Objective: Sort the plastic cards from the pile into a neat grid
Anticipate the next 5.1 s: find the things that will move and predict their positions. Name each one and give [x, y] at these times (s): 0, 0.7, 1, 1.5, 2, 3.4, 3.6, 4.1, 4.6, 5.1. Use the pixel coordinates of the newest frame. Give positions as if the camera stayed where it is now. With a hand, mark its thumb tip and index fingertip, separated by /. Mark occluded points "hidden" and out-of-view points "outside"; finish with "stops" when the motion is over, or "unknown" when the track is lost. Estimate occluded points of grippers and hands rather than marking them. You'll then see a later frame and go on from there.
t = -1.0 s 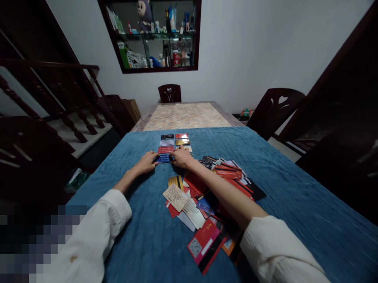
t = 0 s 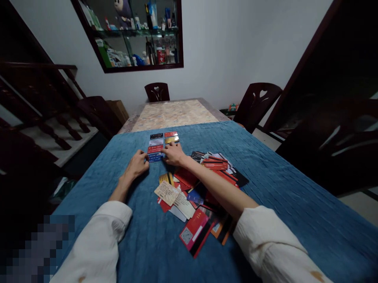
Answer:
red plastic card: hidden hidden [210, 163] [213, 164] [214, 164] [217, 160] stops
left hand: [147, 160]/[149, 160] [162, 157]/[163, 160] [177, 161]/[178, 165] [207, 167]/[207, 166] [209, 169]/[210, 169] [206, 161]/[214, 161] [203, 162]/[214, 160] [203, 162]/[213, 161] [206, 163]/[213, 164] [213, 162]/[217, 162]
right hand: [165, 158]/[162, 154] [201, 158]/[199, 157] [212, 162]/[210, 160] [219, 168]/[216, 163] [221, 168]/[217, 166] [222, 164]/[218, 160] [223, 164]/[219, 161] [222, 165]/[219, 163] [227, 156]/[220, 155] [218, 159]/[212, 156]

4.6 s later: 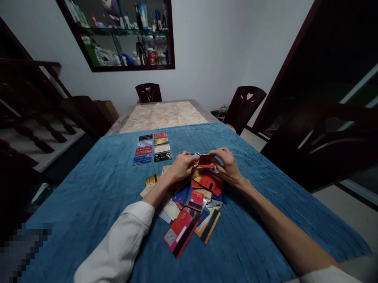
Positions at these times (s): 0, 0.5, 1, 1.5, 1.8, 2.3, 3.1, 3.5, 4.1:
red plastic card: [205, 160] [202, 160] [199, 163] [198, 162] [196, 159] [191, 159] [158, 155] [143, 152] [140, 151]
left hand: [193, 164]/[199, 165] [199, 163]/[203, 163] [191, 163]/[196, 162] [186, 165]/[194, 157] [186, 163]/[192, 155] [181, 164]/[187, 153] [153, 163]/[157, 149] [140, 159]/[143, 151] [136, 157]/[140, 152]
right hand: [212, 157]/[206, 156] [204, 160]/[199, 157] [207, 162]/[202, 157] [205, 163]/[200, 157] [202, 163]/[200, 153] [198, 162]/[196, 153] [171, 160]/[167, 148] [155, 156]/[153, 148] [150, 154]/[150, 151]

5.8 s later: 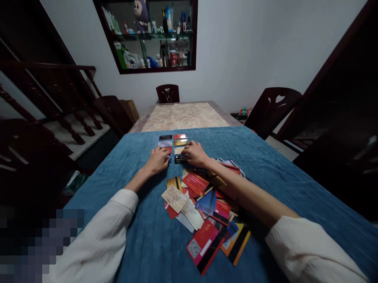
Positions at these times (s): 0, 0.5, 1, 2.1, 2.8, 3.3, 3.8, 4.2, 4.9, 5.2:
gold plastic card: hidden hidden [218, 179] [218, 175] [218, 169] [220, 166] [214, 172] [211, 172] stops
left hand: [170, 158]/[171, 157] [201, 178]/[203, 174] [220, 190]/[218, 181] [211, 175]/[212, 181] [204, 172]/[211, 175] [206, 170]/[212, 171] [209, 172]/[212, 172] [205, 170]/[209, 171] [200, 166]/[204, 166] [200, 167]/[205, 166]
right hand: [184, 157]/[182, 156] [209, 168]/[205, 168] [221, 176]/[217, 176] [222, 174]/[217, 173] [228, 167]/[223, 168] [225, 163]/[217, 160] [215, 168]/[211, 169] [215, 171]/[211, 168] [219, 173]/[218, 163] [221, 172]/[218, 163]

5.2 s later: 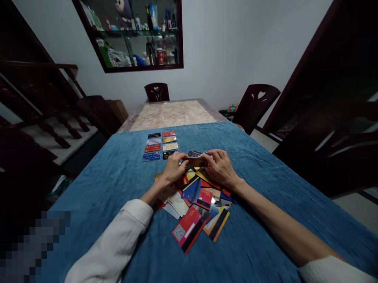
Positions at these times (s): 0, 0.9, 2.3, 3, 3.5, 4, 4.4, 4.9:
gold plastic card: [196, 162] [196, 160] [172, 141] [169, 138] stops
left hand: [185, 161]/[190, 160] [187, 164]/[190, 158] [166, 149]/[169, 142] [164, 143]/[165, 141] [164, 144]/[165, 142] [163, 144]/[165, 143] [164, 142]/[168, 140] [174, 145]/[179, 142]
right hand: [205, 164]/[201, 157] [204, 163]/[200, 155] [181, 145]/[177, 141] [176, 141]/[174, 141] [175, 141]/[174, 141] [175, 141]/[174, 141] [182, 139]/[178, 137] [194, 141]/[191, 142]

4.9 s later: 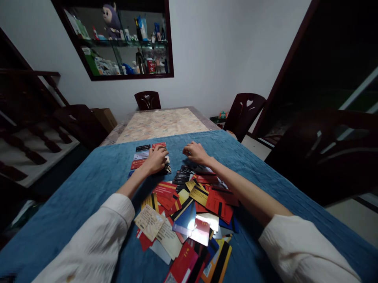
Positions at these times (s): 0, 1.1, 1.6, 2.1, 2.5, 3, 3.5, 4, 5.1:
red plastic card: [206, 178] [205, 176] [206, 177] [208, 175] [209, 168] [212, 168] [208, 171] [201, 172] [201, 169]
left hand: [165, 160]/[170, 156] [200, 181]/[201, 180] [203, 182]/[202, 183] [201, 175]/[202, 180] [196, 173]/[203, 172] [200, 172]/[205, 171] [203, 173]/[207, 171] [194, 175]/[198, 176] [190, 171]/[193, 170]
right hand: [187, 154]/[184, 155] [211, 181]/[209, 174] [212, 183]/[209, 176] [218, 177]/[212, 175] [218, 169]/[214, 169] [215, 166]/[210, 164] [209, 168]/[206, 166] [207, 172]/[202, 168] [208, 173]/[203, 164]

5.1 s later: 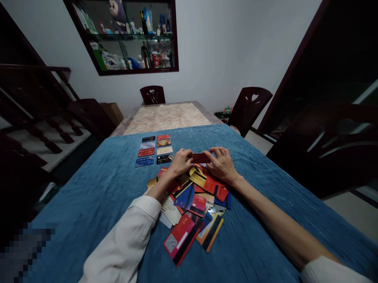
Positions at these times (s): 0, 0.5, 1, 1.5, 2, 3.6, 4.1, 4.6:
red plastic card: [201, 158] [201, 158] [200, 158] [199, 159] [185, 157] [147, 154] stops
left hand: [191, 159]/[194, 158] [190, 160]/[195, 155] [191, 164]/[194, 154] [189, 164]/[192, 156] [176, 163]/[180, 153] [140, 158]/[143, 157] [140, 159]/[144, 158] unknown
right hand: [207, 161]/[203, 153] [207, 161]/[203, 152] [207, 161]/[204, 152] [202, 163]/[202, 153] [193, 162]/[189, 151] [153, 156]/[153, 153] stops

